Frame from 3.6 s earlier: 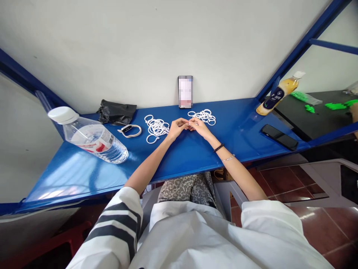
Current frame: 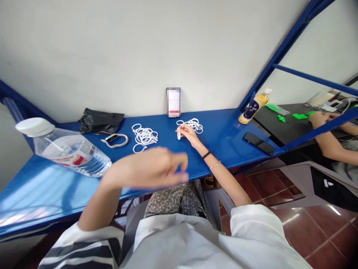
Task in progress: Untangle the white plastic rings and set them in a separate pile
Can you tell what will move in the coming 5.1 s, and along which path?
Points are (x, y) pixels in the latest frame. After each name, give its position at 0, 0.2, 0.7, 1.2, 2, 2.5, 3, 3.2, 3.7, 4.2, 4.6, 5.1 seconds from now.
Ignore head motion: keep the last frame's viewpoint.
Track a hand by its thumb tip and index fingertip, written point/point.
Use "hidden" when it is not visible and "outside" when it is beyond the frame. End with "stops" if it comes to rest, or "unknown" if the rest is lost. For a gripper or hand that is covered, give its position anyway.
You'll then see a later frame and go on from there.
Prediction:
white plastic ring: (179, 134) (180, 133) (178, 131) (174, 132) (173, 130) (174, 130) (174, 130) (173, 130) (173, 132) (172, 131) stops

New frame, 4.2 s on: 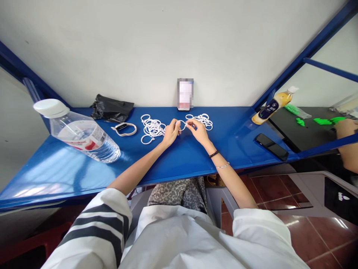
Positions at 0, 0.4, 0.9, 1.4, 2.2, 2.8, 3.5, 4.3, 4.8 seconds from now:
left hand: (181, 121)/(181, 126) (187, 128)/(183, 118) (187, 128)/(183, 118) (187, 128)/(182, 119) (186, 127)/(183, 120) (188, 129)/(184, 122) (186, 127)/(184, 122) (185, 126)/(182, 130) (183, 127)/(185, 120)

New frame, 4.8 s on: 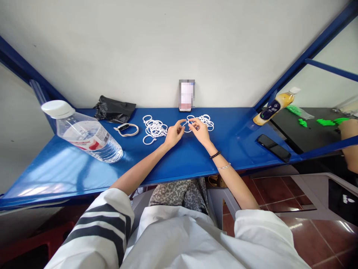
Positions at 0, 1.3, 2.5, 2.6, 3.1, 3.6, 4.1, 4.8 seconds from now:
left hand: (185, 127)/(187, 121) (184, 126)/(187, 121) (184, 127)/(189, 125) (184, 126)/(189, 125) (187, 127)/(186, 124) (189, 129)/(185, 124) (189, 128)/(184, 129) (189, 129)/(186, 127)

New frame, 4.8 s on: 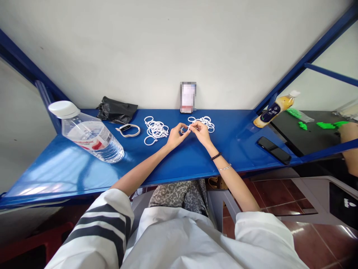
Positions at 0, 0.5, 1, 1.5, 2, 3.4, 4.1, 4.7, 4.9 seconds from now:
left hand: (190, 130)/(187, 129) (186, 129)/(184, 120) (187, 129)/(186, 122) (189, 130)/(187, 122) (188, 129)/(187, 122) (188, 131)/(186, 135) (184, 124)/(184, 128) (184, 128)/(183, 134) (185, 129)/(181, 135)
right hand: (189, 126)/(190, 127) (186, 128)/(186, 126) (187, 128)/(186, 126) (189, 126)/(187, 125) (190, 124)/(190, 124) (194, 124)/(194, 126) (191, 124)/(193, 125) (186, 129)/(186, 130) (184, 132)/(186, 133)

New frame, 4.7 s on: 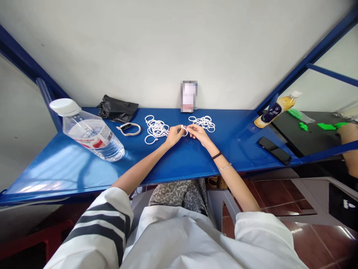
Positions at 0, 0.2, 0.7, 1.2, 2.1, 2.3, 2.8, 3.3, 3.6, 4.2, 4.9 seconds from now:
white plastic ring: (183, 132) (183, 132) (187, 128) (188, 127) (187, 133) (187, 133) (187, 133) (190, 122) stops
left hand: (185, 127)/(184, 133) (186, 128)/(182, 135) (187, 125)/(186, 130) (185, 122)/(183, 132) (188, 129)/(184, 138) (189, 130)/(186, 138) (189, 130)/(186, 137) (188, 126)/(186, 123) (186, 126)/(185, 125) stops
right hand: (186, 129)/(186, 129) (184, 131)/(186, 132) (190, 125)/(191, 128) (193, 118)/(195, 130) (189, 130)/(193, 134) (189, 131)/(193, 134) (188, 131)/(191, 135) (190, 125)/(189, 127) (188, 127)/(186, 128) (189, 129)/(188, 116) (189, 128)/(188, 119)

